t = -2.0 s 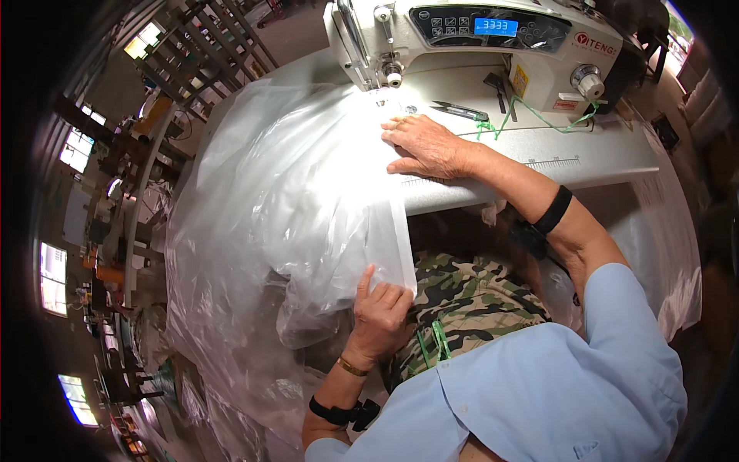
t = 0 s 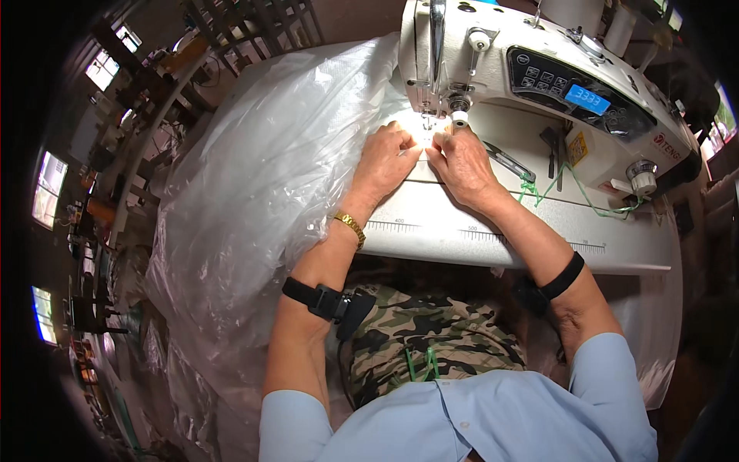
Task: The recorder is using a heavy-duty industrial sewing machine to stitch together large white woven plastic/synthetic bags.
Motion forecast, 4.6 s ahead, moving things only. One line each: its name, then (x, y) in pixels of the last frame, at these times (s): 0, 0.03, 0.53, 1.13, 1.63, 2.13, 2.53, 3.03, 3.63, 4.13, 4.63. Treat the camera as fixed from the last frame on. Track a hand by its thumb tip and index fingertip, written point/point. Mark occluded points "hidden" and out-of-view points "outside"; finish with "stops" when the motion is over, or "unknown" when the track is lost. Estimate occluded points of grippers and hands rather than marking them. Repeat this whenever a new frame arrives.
large white woven bag with clear plastic liner: (271, 185) (272, 185) (268, 185) (264, 178) (263, 178) (250, 187) (231, 209) (264, 194) (292, 192) (234, 220) (286, 272)
left hand: (419, 149)/(409, 148) (419, 150)/(409, 148) (418, 148)/(411, 145) (407, 157)/(414, 151) (408, 151)/(414, 145) (411, 149)/(413, 146) (422, 167)/(432, 148) (245, 173)/(221, 168) (211, 207)/(212, 208) (102, 322)/(93, 301) (269, 217)/(276, 197)
right hand: (430, 153)/(440, 152) (430, 153)/(440, 152) (436, 154)/(439, 153) (439, 161)/(437, 155) (440, 159)/(438, 157) (441, 160)/(438, 153) (444, 160)/(444, 150) (452, 161)/(451, 147) (442, 178)/(447, 171) (378, 270)/(370, 272) (350, 323)/(344, 314)

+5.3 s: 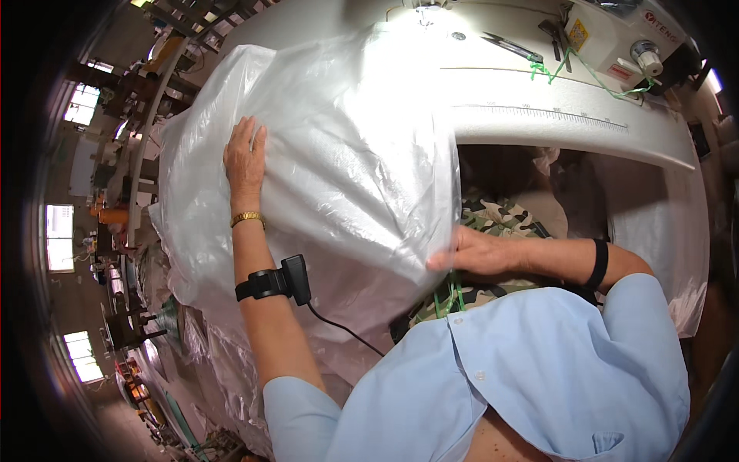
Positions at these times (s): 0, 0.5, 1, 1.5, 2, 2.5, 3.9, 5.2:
large white woven bag with clear plastic liner: (323, 179) (308, 170) (301, 173) (289, 187) (291, 201) (305, 167) (278, 163) (270, 159)
left hand: (263, 128)/(252, 116) (443, 237)/(426, 227) (415, 243)/(414, 245) (417, 252)/(414, 245) (417, 281)/(425, 240) (439, 256)/(440, 234) (298, 113)/(288, 98) (305, 111)/(294, 94)
right hand: (427, 255)/(416, 247) (410, 258)/(407, 267) (414, 278)/(419, 283) (426, 287)/(433, 277) (420, 104)/(428, 91) (424, 90)/(434, 70) (439, 64)/(435, 58) (334, 182)/(338, 194)

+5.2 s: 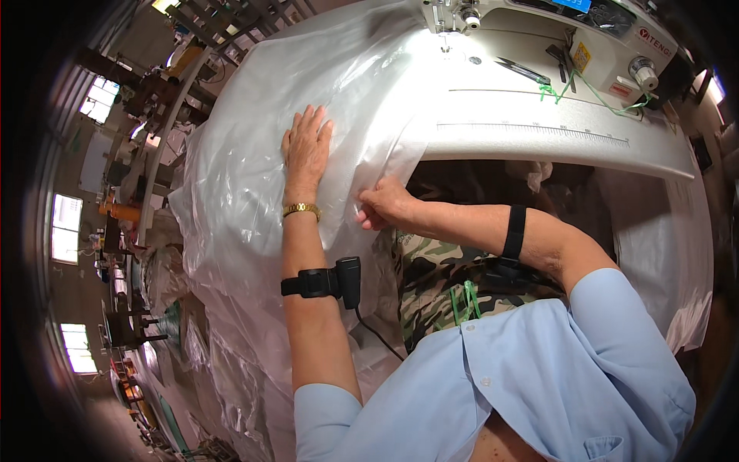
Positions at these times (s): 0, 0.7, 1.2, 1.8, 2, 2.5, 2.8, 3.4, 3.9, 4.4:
large white woven bag with clear plastic liner: (294, 167) (301, 169) (304, 171) (339, 177) (343, 178) (341, 177) (341, 175) (331, 180) (310, 198) (326, 169)
left hand: (330, 124)/(320, 108) (331, 124)/(319, 108) (331, 124)/(319, 107) (320, 129)/(310, 115) (342, 129)/(330, 115) (441, 231)/(437, 233) (443, 234)/(430, 215) (462, 244)/(462, 244) (453, 238)/(451, 233) (461, 250)/(459, 223)
right hand: (355, 193)/(358, 206) (364, 250)/(360, 237) (373, 212)/(382, 225) (471, 242)/(470, 255) (468, 245)/(462, 251) (461, 248)/(451, 255) (464, 255)/(451, 257) (466, 265)/(462, 261) (475, 229)/(483, 227) (450, 96)/(450, 79)

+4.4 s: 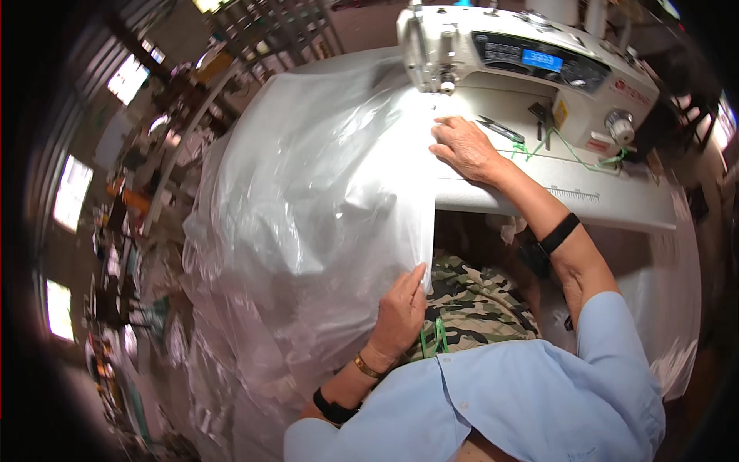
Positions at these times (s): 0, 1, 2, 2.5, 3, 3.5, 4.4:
large white woven bag with clear plastic liner: (318, 202) (317, 152) (310, 196) (301, 187) (309, 189) (323, 212) (316, 218)
left hand: (423, 287)/(425, 263) (423, 162)/(423, 161) (327, 159)/(318, 144) (327, 159)/(319, 143) unknown
right hand: (433, 150)/(437, 134) (437, 149)/(433, 140) (393, 238)/(388, 242) (356, 243)/(356, 233) (356, 285)/(357, 285) (415, 304)/(415, 305) (417, 288)/(407, 287)

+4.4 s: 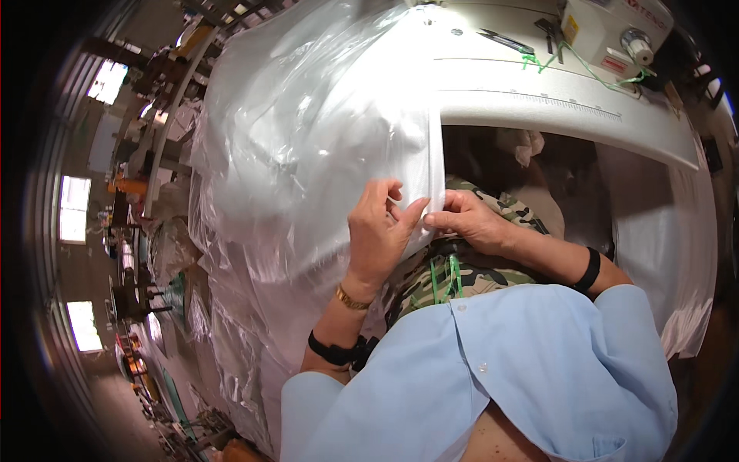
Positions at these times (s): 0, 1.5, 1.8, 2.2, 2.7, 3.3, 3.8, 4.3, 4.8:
large white woven bag with clear plastic liner: (306, 150) (304, 121) (302, 129) (309, 181) (316, 168) (301, 124) (295, 115) (292, 119) (291, 129)
black thread snips: (508, 42) (508, 42) (508, 42) (508, 42) (508, 42) (508, 42) (508, 42) (508, 42) (487, 37)
left hand: (419, 202)/(400, 191) (361, 202)/(360, 202) (395, 229)/(400, 222) (419, 235)/(419, 220) (426, 241)/(423, 205) (427, 165)/(430, 151) (430, 89)/(426, 93) (423, 60)/(423, 64) (403, 44)/(400, 46)
right hand: (428, 216)/(417, 216) (361, 205)/(353, 198) (362, 220)/(347, 214) (423, 83)/(427, 64) (423, 85)/(431, 58) (426, 81)/(433, 54) (437, 68)/(432, 54) (444, 61)/(438, 47) (479, 48)/(491, 32)

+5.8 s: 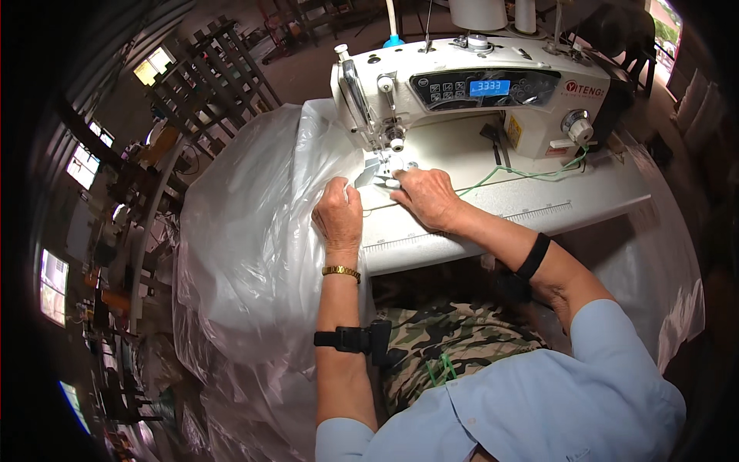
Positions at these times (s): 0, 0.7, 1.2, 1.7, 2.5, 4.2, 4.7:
large white woven bag with clear plastic liner: (260, 237) (257, 257) (269, 322) (304, 347) (318, 356) (232, 354) (278, 363)
black thread snips: (393, 182) (429, 173) (457, 169) (457, 169) (457, 169) (457, 169) hidden
left hand: (348, 188)/(345, 183) (354, 188)/(352, 186) (351, 234)/(349, 222) (363, 387)/(322, 395) (312, 445)/(312, 437) unknown
right hand: (394, 193)/(403, 182) (434, 181)/(437, 170) (365, 217)/(352, 201) (350, 223)/(347, 200) (342, 202)/(351, 176) (329, 433)/(321, 424) (196, 239)/(223, 243)

